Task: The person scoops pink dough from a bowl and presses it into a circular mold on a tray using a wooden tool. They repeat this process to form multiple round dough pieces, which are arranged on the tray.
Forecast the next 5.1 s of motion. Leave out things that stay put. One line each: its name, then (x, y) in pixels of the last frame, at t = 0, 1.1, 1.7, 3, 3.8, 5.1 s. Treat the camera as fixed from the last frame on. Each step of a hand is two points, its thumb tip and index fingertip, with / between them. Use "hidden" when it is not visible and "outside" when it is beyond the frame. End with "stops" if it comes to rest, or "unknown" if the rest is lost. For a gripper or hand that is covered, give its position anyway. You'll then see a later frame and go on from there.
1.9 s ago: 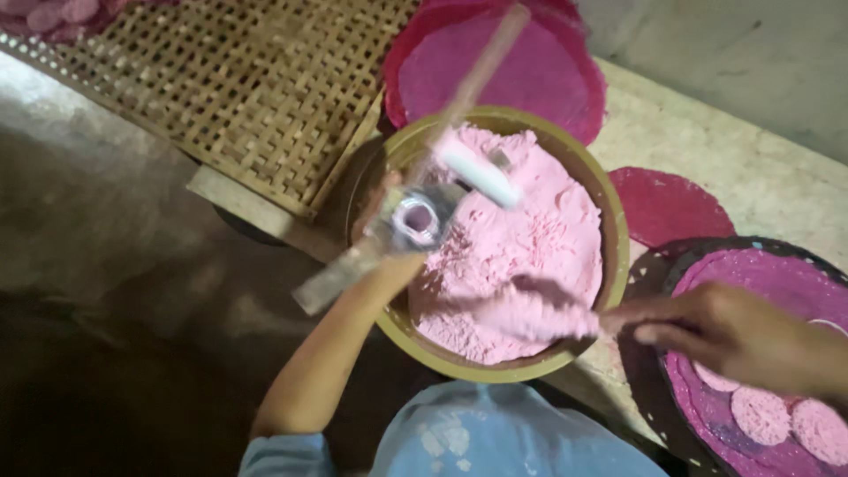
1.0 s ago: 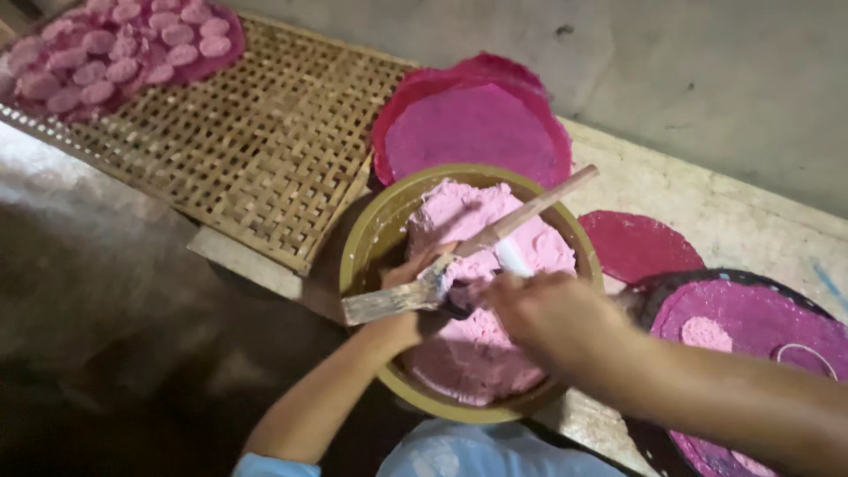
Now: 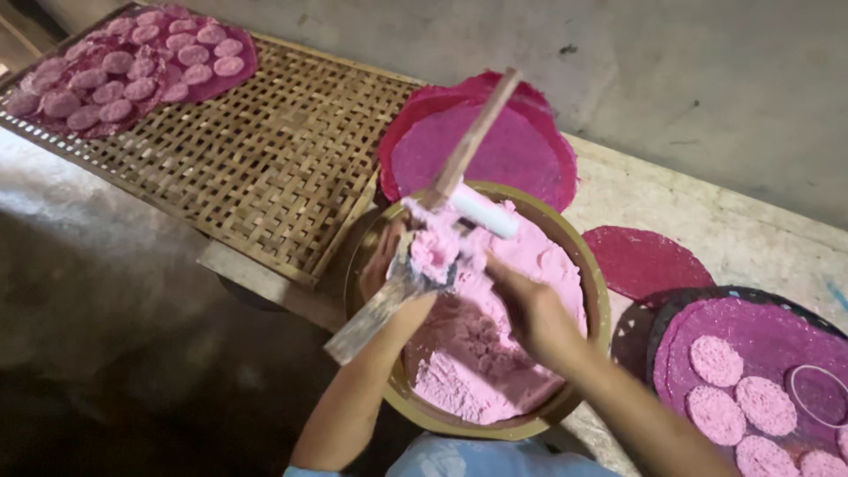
wooden dough press with brass barrel: (427, 245) (636, 370) outside outside outside outside
wooden-handled spatula: (477, 254) (442, 312) stops
left hand: (435, 248)/(411, 204) (558, 433)/(576, 409) outside outside (790, 314)/(802, 320) (810, 294)/(833, 306)
right hand: (498, 298)/(482, 253) (758, 344)/(706, 261) outside outside outside outside

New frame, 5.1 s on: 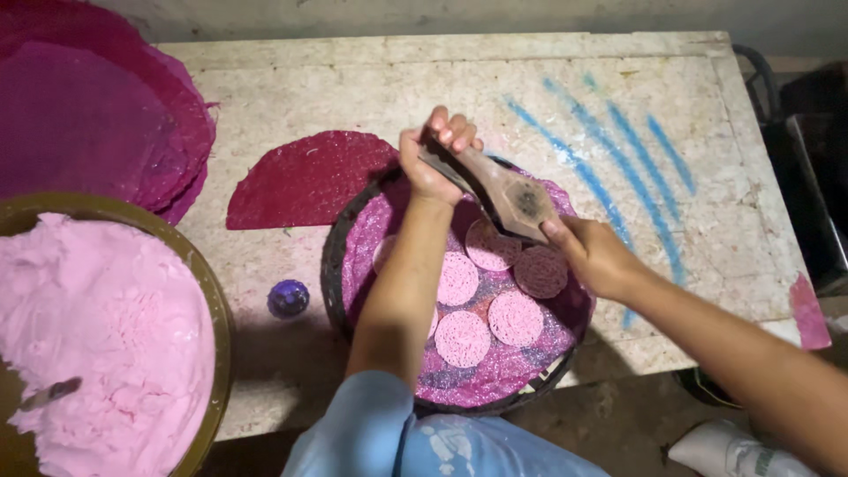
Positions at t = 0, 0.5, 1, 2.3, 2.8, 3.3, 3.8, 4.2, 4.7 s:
wooden dough press with brass barrel: (510, 201) (668, 232) (748, 300) (638, 267) (622, 270) (446, 270) (428, 280) (409, 265) (461, 254)
white ring mold: (493, 244) (507, 236) (453, 175) (406, 310) (419, 298) stops
black basket tray with purple liner: (460, 285) (460, 285) (460, 285) (474, 270) (469, 268) stops
left hand: (421, 127)/(439, 130) (497, 265)/(503, 188) (447, 194)/(426, 138) (420, 337)/(372, 269) (437, 323)/(392, 248) (300, 221)/(350, 228) (309, 244)/(338, 258) (280, 229)/(315, 246) (350, 233)/(384, 233)
right hand: (552, 223)/(561, 253) (710, 310)/(645, 259) (776, 373)/(703, 335) (681, 332)/(613, 294) (657, 342)/(594, 305) (498, 268)/(516, 313) (465, 279)/(498, 302) (447, 270)/(471, 275) (512, 257)/(534, 273)

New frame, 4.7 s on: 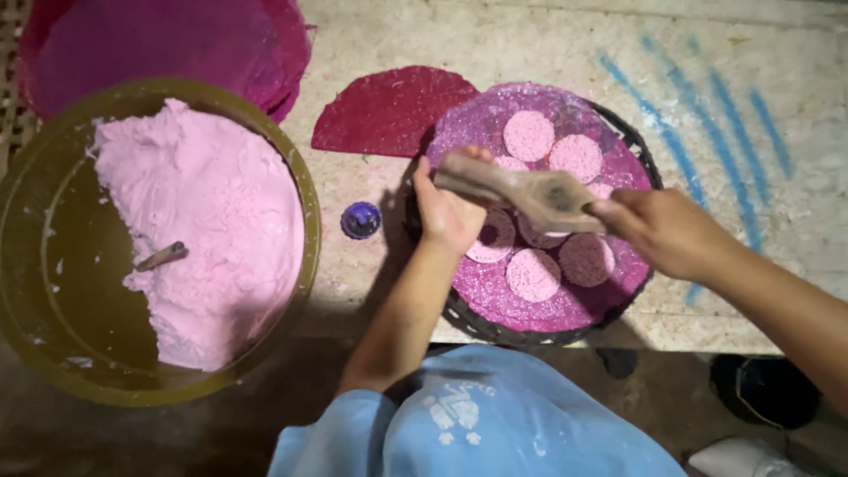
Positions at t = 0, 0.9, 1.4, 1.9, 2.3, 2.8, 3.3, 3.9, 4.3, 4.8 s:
wooden dough press with brass barrel: (541, 199) (701, 209) (665, 201) (361, 450) (167, 453) outside outside outside outside (41, 289)
wooden-handled spatula: (160, 257) (160, 257) (160, 257) (160, 257) (160, 257) hidden hidden hidden (110, 302) (35, 299)
white ring mold: (488, 236) (495, 231) (493, 244) (443, 232) stops
left hand: (432, 165)/(466, 168) (501, 259)/(516, 235) (507, 267)/(517, 226) (370, 426)/(372, 407) (169, 443)/(206, 409) outside outside outside (4, 296)/outside (80, 301)/(52, 262)
right hand: (597, 207)/(612, 230) (761, 267)/(678, 279) (717, 267)/(655, 269) outside/(422, 416) outside/(190, 448) outside (103, 277)/(130, 274) (113, 341)/(94, 347) (117, 306)/(125, 289) (84, 288)/(55, 278)

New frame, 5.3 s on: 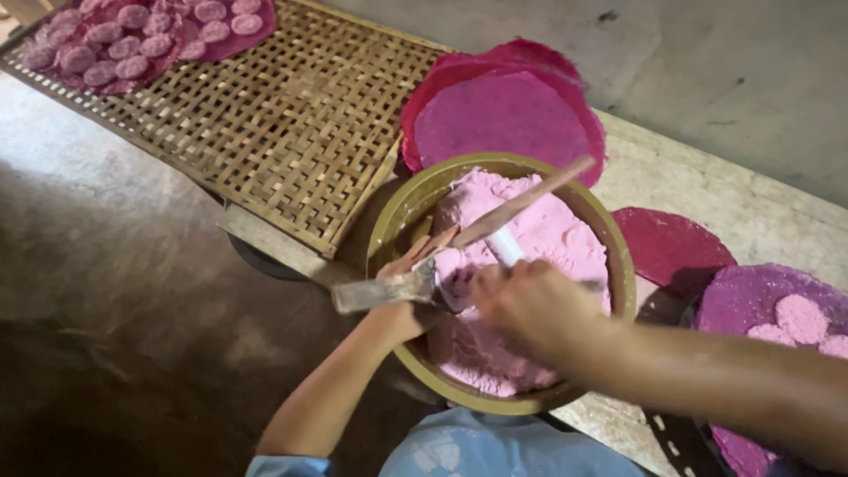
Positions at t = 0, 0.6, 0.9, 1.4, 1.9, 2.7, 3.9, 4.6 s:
wooden dough press with brass barrel: (440, 272) (440, 268) (397, 237) (406, 232) (355, 183) outside (824, 413) (823, 421)
wooden-handled spatula: (477, 281) (475, 277) (519, 265) (500, 254) (466, 316) (419, 369) stops
white ring mold: (753, 402) (753, 402) (753, 402) (753, 402) (753, 402) (753, 402) (753, 402) (744, 420)
left hand: (453, 300)/(451, 238) (456, 287)/(447, 224) (426, 268)/(401, 215) (432, 245)/(409, 206) (392, 216)/(385, 202) outside/(784, 474) (735, 291)/(757, 308) (712, 387)/(706, 364)
right hand: (513, 309)/(503, 281) (516, 302)/(494, 278) (562, 303)/(545, 268) (518, 294)/(504, 266) (502, 343)/(479, 312) outside outside outside

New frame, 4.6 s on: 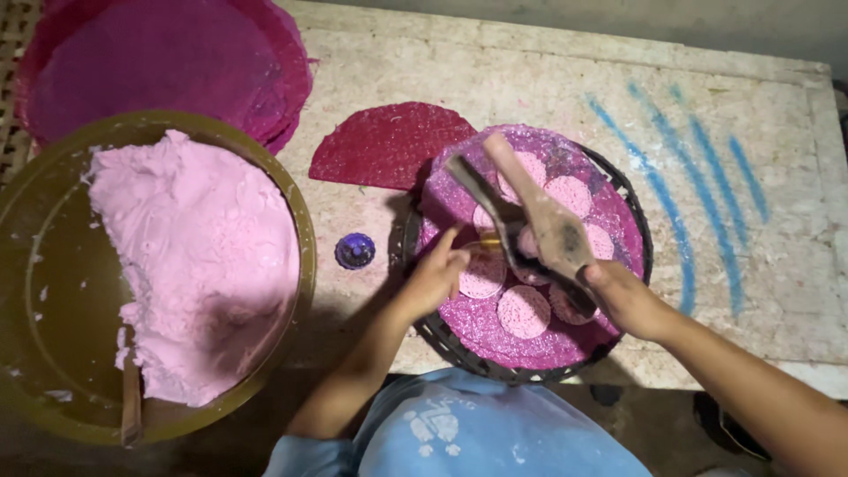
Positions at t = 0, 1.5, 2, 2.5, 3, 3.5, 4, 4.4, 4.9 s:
wooden dough press with brass barrel: (543, 238) (707, 301) (669, 291) (642, 279) (627, 284) (503, 248) (489, 243) (478, 230) (496, 227)
white ring mold: (480, 270) (456, 224) (453, 253) (463, 265) stops
left hand: (458, 249)/(459, 225) (462, 257)/(436, 179) (426, 271)/(413, 236) (470, 306)/(437, 239) (479, 300)/(448, 225) (379, 174)/(415, 167) (383, 191)/(399, 192) (373, 163)/(390, 172) (397, 171)/(410, 179)
right hand: (592, 267)/(576, 301) (746, 387)/(638, 316) (711, 379)/(619, 330) (680, 362)/(588, 313) (663, 359)/(587, 316) (555, 255)/(559, 313) (525, 255)/(553, 306) (515, 247)/(523, 265) (532, 246)/(547, 276)

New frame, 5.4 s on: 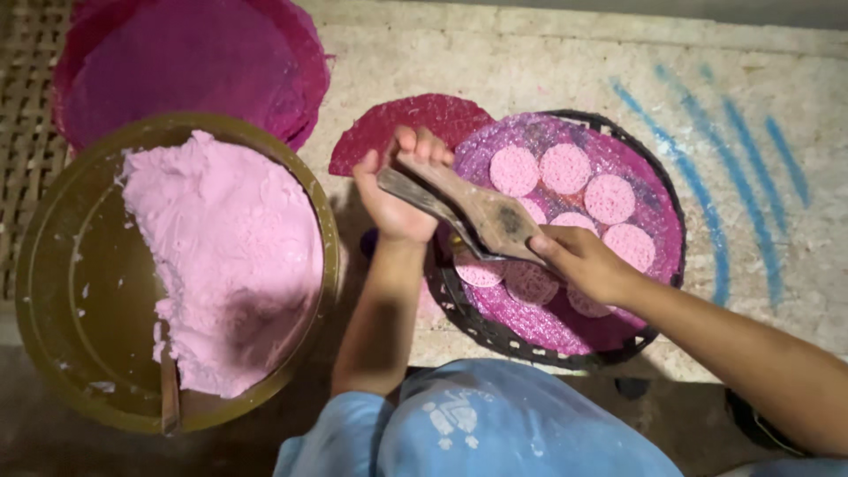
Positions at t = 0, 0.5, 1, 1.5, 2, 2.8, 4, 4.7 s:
wooden dough press with brass barrel: (488, 219) (639, 229) (718, 272) (666, 255) (470, 459) outside outside (23, 334)
wooden-handled spatula: (168, 384) (168, 384) (168, 384) (168, 384) (168, 384) (168, 384) hidden (53, 302)
white ring mold: (480, 261) (480, 266) (478, 204) (526, 221) (446, 275) hidden hidden hidden
left hand: (382, 157)/(406, 153) (484, 300)/(471, 223) (478, 233)/(465, 151) (524, 254)/(518, 184) (419, 442)/(435, 423) outside/(1, 440) outside (56, 338)/(12, 296)
right hand: (535, 235)/(531, 249) (687, 305)/(615, 284) (758, 343)/(672, 307) (662, 348)/(646, 317) outside/(518, 455) outside (129, 377)/(121, 374) (105, 310)/(81, 275)

